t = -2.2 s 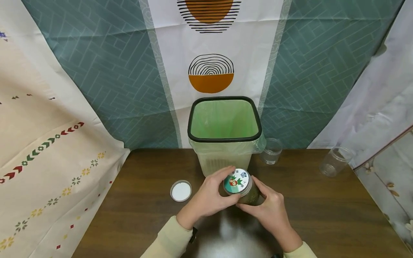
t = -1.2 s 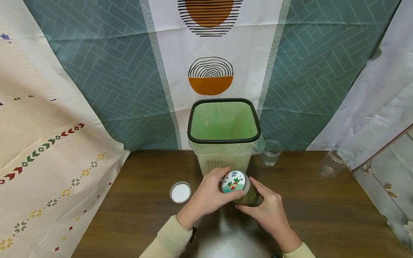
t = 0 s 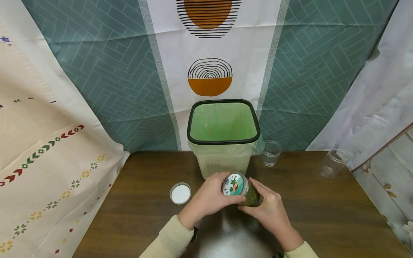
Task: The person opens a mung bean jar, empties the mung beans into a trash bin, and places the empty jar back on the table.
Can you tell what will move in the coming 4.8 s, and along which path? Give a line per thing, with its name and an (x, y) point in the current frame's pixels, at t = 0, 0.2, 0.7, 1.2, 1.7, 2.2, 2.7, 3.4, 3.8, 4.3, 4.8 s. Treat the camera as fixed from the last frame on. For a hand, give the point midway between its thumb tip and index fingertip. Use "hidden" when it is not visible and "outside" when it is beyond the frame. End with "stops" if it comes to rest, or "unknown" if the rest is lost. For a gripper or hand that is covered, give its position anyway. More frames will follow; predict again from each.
clear plastic mung bean jar: (247, 193) (246, 193) (247, 194) (246, 196) (245, 196) (246, 196) (245, 196) (247, 194) (246, 188) (256, 180) (258, 179)
jar lid with white and teal cartoon label: (234, 185) (234, 186) (234, 187) (233, 191) (233, 189) (232, 190) (232, 190) (229, 186) (223, 181) (196, 180) (168, 178)
left hand: (238, 188) (237, 185) (238, 188) (236, 192) (237, 190) (236, 191) (233, 190) (231, 188) (225, 182) (195, 181) (168, 178)
right hand: (243, 193) (243, 194) (242, 195) (242, 197) (241, 197) (242, 196) (242, 197) (243, 195) (245, 191) (257, 184) (260, 183)

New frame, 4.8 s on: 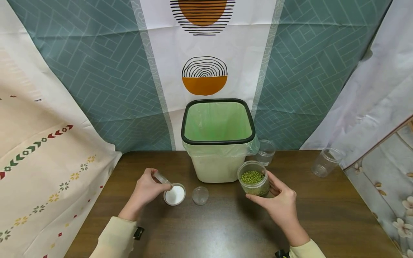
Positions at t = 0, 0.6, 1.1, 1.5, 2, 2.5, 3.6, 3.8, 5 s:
clear plastic mung bean jar: (254, 179) (254, 178) (256, 177) (260, 174) (269, 165) (278, 155) (283, 147) (283, 140) (272, 97)
jar lid with white and teal cartoon label: (161, 179) (156, 179) (157, 182) (157, 184) (156, 184) stops
left hand: (161, 179) (153, 178) (154, 186) (154, 190) (149, 185) (159, 144) (181, 121) stops
right hand: (255, 183) (256, 183) (258, 182) (261, 179) (269, 171) (278, 162) (283, 155) (282, 148) (273, 101)

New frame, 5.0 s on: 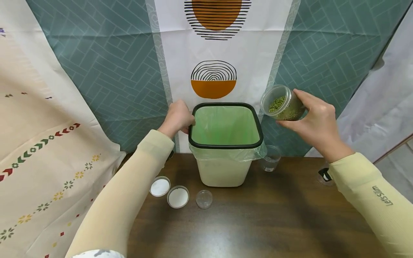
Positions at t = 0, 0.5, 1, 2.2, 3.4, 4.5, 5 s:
clear plastic mung bean jar: (283, 103) (278, 92) (270, 90) (265, 90) stops
right hand: (284, 107) (279, 95) (272, 91) stops

